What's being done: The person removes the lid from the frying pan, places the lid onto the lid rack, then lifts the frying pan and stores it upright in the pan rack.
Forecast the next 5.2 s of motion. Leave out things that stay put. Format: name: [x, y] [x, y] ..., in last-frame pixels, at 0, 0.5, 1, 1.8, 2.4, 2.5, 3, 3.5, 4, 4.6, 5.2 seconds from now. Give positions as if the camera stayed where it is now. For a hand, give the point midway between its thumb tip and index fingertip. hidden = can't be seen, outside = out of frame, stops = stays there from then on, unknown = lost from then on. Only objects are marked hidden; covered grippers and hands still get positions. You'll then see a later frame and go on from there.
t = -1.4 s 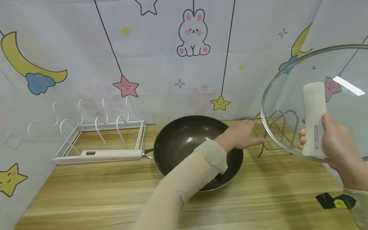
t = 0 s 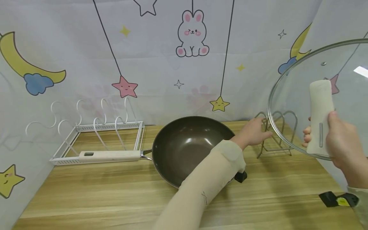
glass lid with cream handle: [327, 101] [324, 103] [325, 105] [329, 105] [334, 102] [334, 101] [338, 101] [337, 105] [334, 108] [332, 113] [330, 119]
left hand: [264, 124] [265, 124] [268, 125] [259, 119] stops
right hand: [313, 115] [310, 119] [311, 121] [315, 121] [321, 119] [322, 119] [327, 119] [326, 121] [321, 125] [314, 130] [306, 138]

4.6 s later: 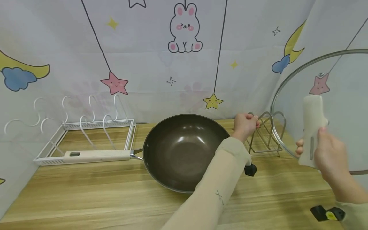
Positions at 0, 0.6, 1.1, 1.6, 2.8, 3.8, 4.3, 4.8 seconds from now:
glass lid with cream handle: [324, 112] [322, 118] [316, 122] [315, 121] [312, 118] [313, 117] [314, 115] [311, 113]
right hand: [306, 129] [298, 137] [293, 141] [290, 139] [283, 138] [281, 135] [280, 134] [279, 131]

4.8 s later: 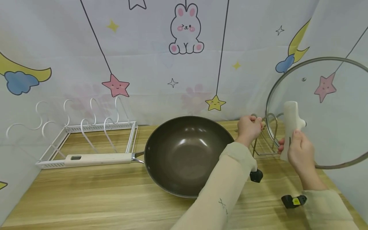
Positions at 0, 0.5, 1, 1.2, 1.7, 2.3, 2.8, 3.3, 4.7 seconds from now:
glass lid with cream handle: [318, 113] [316, 111] [315, 109] [314, 108] [311, 108] [306, 108] [306, 108] [309, 108] [313, 112]
right hand: [285, 133] [283, 130] [282, 127] [281, 126] [277, 125] [274, 124] [276, 125] [279, 127] [276, 132]

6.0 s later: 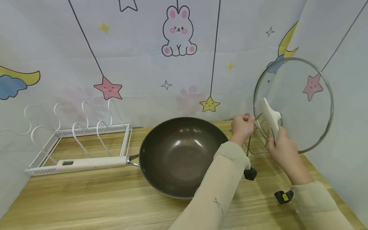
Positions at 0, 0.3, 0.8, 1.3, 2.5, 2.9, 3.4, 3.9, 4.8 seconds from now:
left hand: [249, 118] [249, 119] [249, 120] [249, 120] [260, 124] [261, 127] [261, 130] stops

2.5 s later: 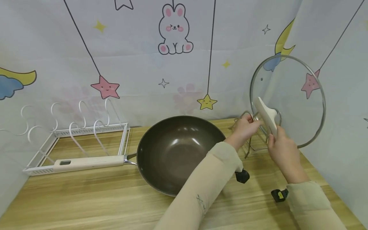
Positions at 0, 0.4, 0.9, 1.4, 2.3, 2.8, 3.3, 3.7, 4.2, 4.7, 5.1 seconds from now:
left hand: [256, 122] [258, 124] [258, 127] [257, 129] [256, 127] [249, 126] [243, 128] [238, 130] [233, 133] [228, 133] [225, 135]
right hand: [270, 131] [269, 132] [269, 132] [271, 132] [270, 131] [269, 132] [262, 134] [256, 135] [248, 139] [242, 140] [239, 142]

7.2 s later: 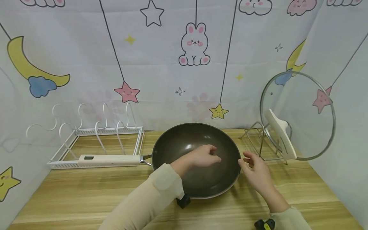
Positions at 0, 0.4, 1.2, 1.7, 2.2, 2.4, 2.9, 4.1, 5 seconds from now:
left hand: [215, 152] [211, 154] [199, 153] [192, 151] [187, 151] [185, 151] [181, 152] [167, 152] [151, 153]

